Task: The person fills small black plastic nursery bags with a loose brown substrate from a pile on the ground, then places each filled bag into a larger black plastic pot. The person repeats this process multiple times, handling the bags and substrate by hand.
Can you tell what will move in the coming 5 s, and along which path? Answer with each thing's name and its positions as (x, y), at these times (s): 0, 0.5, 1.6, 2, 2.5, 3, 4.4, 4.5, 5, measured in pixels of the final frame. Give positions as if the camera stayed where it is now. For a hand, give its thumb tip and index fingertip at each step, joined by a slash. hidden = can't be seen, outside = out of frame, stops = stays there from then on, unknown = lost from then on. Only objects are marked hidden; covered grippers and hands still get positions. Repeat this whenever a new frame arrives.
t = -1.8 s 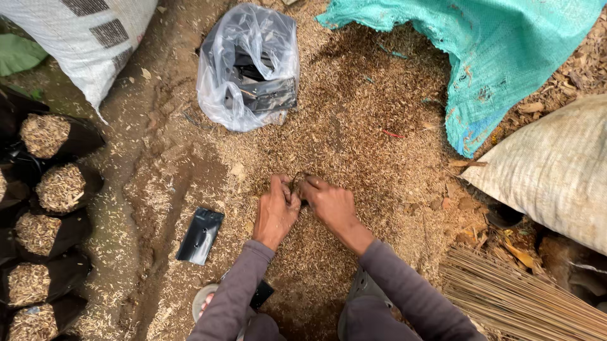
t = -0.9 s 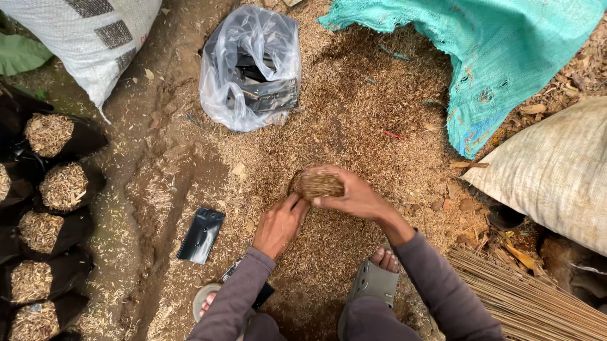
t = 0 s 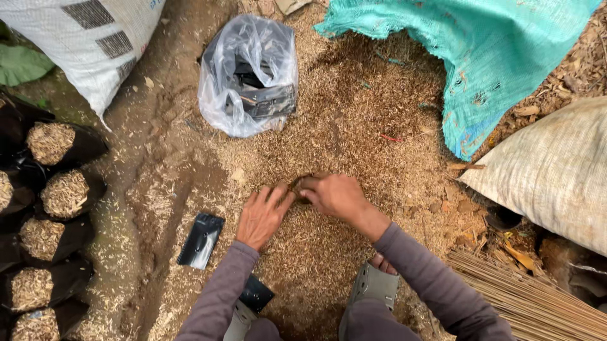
small black plastic nursery bag: (300, 188) (300, 180) (292, 185) (298, 194) (296, 200) (294, 190) outside outside outside
left hand: (276, 201)/(291, 190) (289, 203)/(295, 193) (284, 208)/(294, 198) (293, 207)/(281, 185) (288, 206)/(287, 178) (287, 198)/(279, 177) outside outside outside
right hand: (312, 190)/(309, 184) (317, 200)/(311, 195) (315, 190)/(304, 187) (306, 201)/(316, 177) (312, 206)/(312, 185) (306, 191)/(306, 170) (276, 238)/(263, 226) stops

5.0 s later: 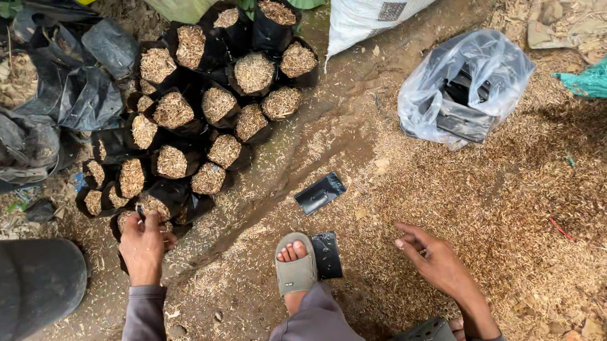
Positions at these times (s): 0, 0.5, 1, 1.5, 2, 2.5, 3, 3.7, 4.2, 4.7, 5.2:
small black plastic nursery bag: (161, 202) (164, 197) (164, 194) (158, 189) (164, 197) (173, 197) (173, 197) hidden hidden hidden hidden
small black plastic nursery bag: (325, 256) (325, 256) (325, 256) (325, 256) (325, 256) (325, 256) (338, 246) (443, 243) (432, 241) (433, 242) (438, 233)
left hand: (152, 212)/(155, 217) (141, 204)/(134, 211) (218, 220)/(197, 222) (165, 202)/(152, 201) (173, 214)/(152, 203) (252, 232)/(254, 224) (342, 246)/(341, 229) (444, 251)/(448, 232) (423, 239)/(428, 235) (432, 240)/(434, 232) (428, 238)/(431, 236)
right hand: (400, 246)/(394, 227) (403, 252)/(397, 232) (403, 252)/(397, 249) (401, 249)/(397, 245) (400, 253)/(395, 250) (398, 261)/(395, 259) (399, 261)/(396, 253) (446, 248)/(448, 244) (444, 248)/(441, 242) (450, 255)/(441, 249) (462, 249)/(458, 242)

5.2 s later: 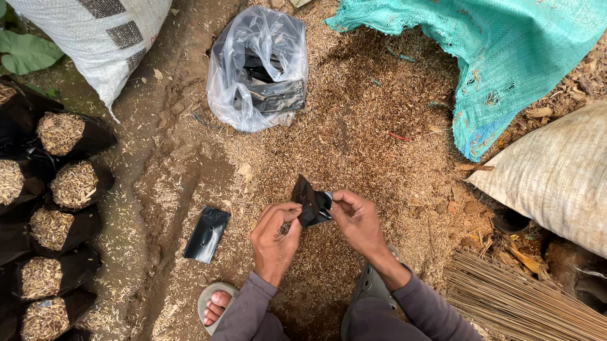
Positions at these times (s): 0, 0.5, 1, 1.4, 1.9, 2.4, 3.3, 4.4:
small black plastic nursery bag: (311, 202) (315, 210) (319, 203) (311, 200) (312, 203) (299, 211) (299, 215) (307, 185)
left hand: (299, 218)/(299, 215) (322, 222)/(312, 207) (298, 212)/(291, 217) (302, 208)/(286, 196) (287, 215)/(274, 194) (294, 217)/(288, 205) (291, 218)/(293, 206) (297, 193)/(292, 182)
right hand: (327, 207)/(321, 204) (321, 211)/(323, 210) (339, 202)/(341, 209) (323, 217)/(329, 215) (338, 209)/(338, 200) (450, 70)/(459, 54) (403, 54)/(413, 56) (320, 208)/(308, 202)

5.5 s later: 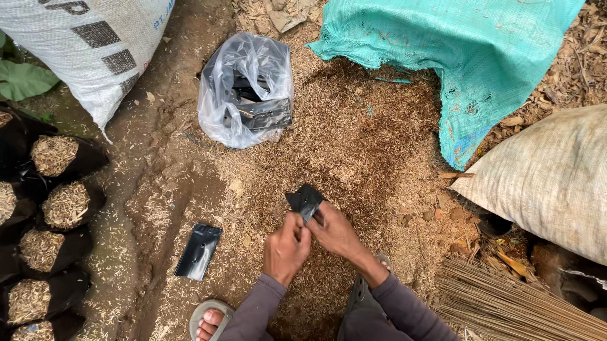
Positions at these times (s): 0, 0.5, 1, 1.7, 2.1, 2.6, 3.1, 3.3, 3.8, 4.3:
small black plastic nursery bag: (305, 202) (299, 199) (297, 200) (288, 204) (294, 193) (292, 197) (291, 198) (296, 195) (286, 192) (286, 201)
left hand: (301, 226)/(298, 225) (280, 211)/(276, 200) (283, 206)/(270, 194) (287, 210)/(275, 194) (286, 210)/(275, 194) (293, 208)/(286, 215) (271, 205)/(269, 211) (289, 208)/(284, 203) (268, 220)/(290, 204) (270, 221)/(279, 212)
right hand: (303, 217)/(302, 216) (321, 191)/(323, 169) (334, 206)/(329, 172) (300, 221)/(298, 184) (300, 204)/(296, 195) (301, 205)/(291, 178) (323, 200)/(318, 177) (327, 228)/(322, 179) (316, 198)/(302, 186) (305, 199)/(291, 199)

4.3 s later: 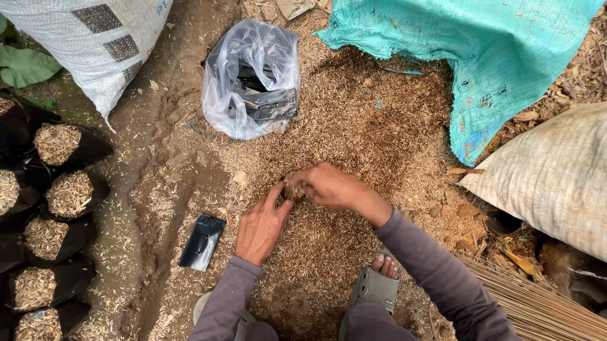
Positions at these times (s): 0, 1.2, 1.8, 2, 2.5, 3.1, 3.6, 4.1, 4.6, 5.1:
small black plastic nursery bag: (292, 191) (283, 184) (283, 186) (285, 189) (283, 198) (282, 204) (278, 206) (276, 203) (274, 197) (276, 203)
left hand: (275, 211)/(285, 202) (274, 214)/(282, 202) (275, 212)/(282, 203) (276, 220)/(281, 210) (284, 229)/(280, 224) (275, 212)/(270, 188) (272, 208)/(268, 186) (270, 203)/(267, 183) (268, 194)/(260, 184) (272, 214)/(255, 193)
right hand: (311, 190)/(297, 189) (295, 188)/(280, 163) (298, 195)/(292, 196) (305, 200)/(295, 198) (296, 207)/(300, 173) (298, 210)/(285, 187) (285, 197)/(278, 184) (284, 209)/(278, 190) (283, 191)/(281, 180) (293, 202)/(286, 184)

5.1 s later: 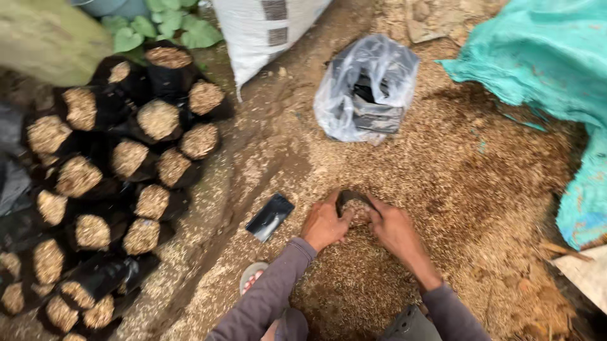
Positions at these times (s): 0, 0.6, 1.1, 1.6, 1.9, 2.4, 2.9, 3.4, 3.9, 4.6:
small black plastic nursery bag: (355, 206) (243, 107) (223, 52) (233, 60) stops
small black plastic nursery bag: (270, 217) (270, 217) (270, 217) (270, 217) (276, 212) (313, 229) (343, 232) (343, 240) (348, 242) (381, 216)
small black plastic nursery bag: hidden hidden hidden hidden hidden (314, 229) (340, 225) (341, 234) (344, 240) (277, 215)
left hand: (348, 215)/(336, 190) (220, 112)/(216, 82) (201, 38)/(225, 22) (220, 8)/(217, 9) (293, 225)/(270, 211) (312, 234)/(306, 237) (346, 227)/(352, 209) (346, 230)/(356, 221) (347, 229)/(352, 235) (272, 210)/(251, 205)
right hand: (370, 211)/(368, 192) (364, 235)/(356, 218) (382, 244)/(374, 230) (387, 237)/(384, 220) (380, 239)/(376, 227) (337, 244)/(335, 229) (351, 240)/(354, 241) (353, 246)/(356, 243) (363, 232)/(356, 239) (407, 221)/(402, 225)

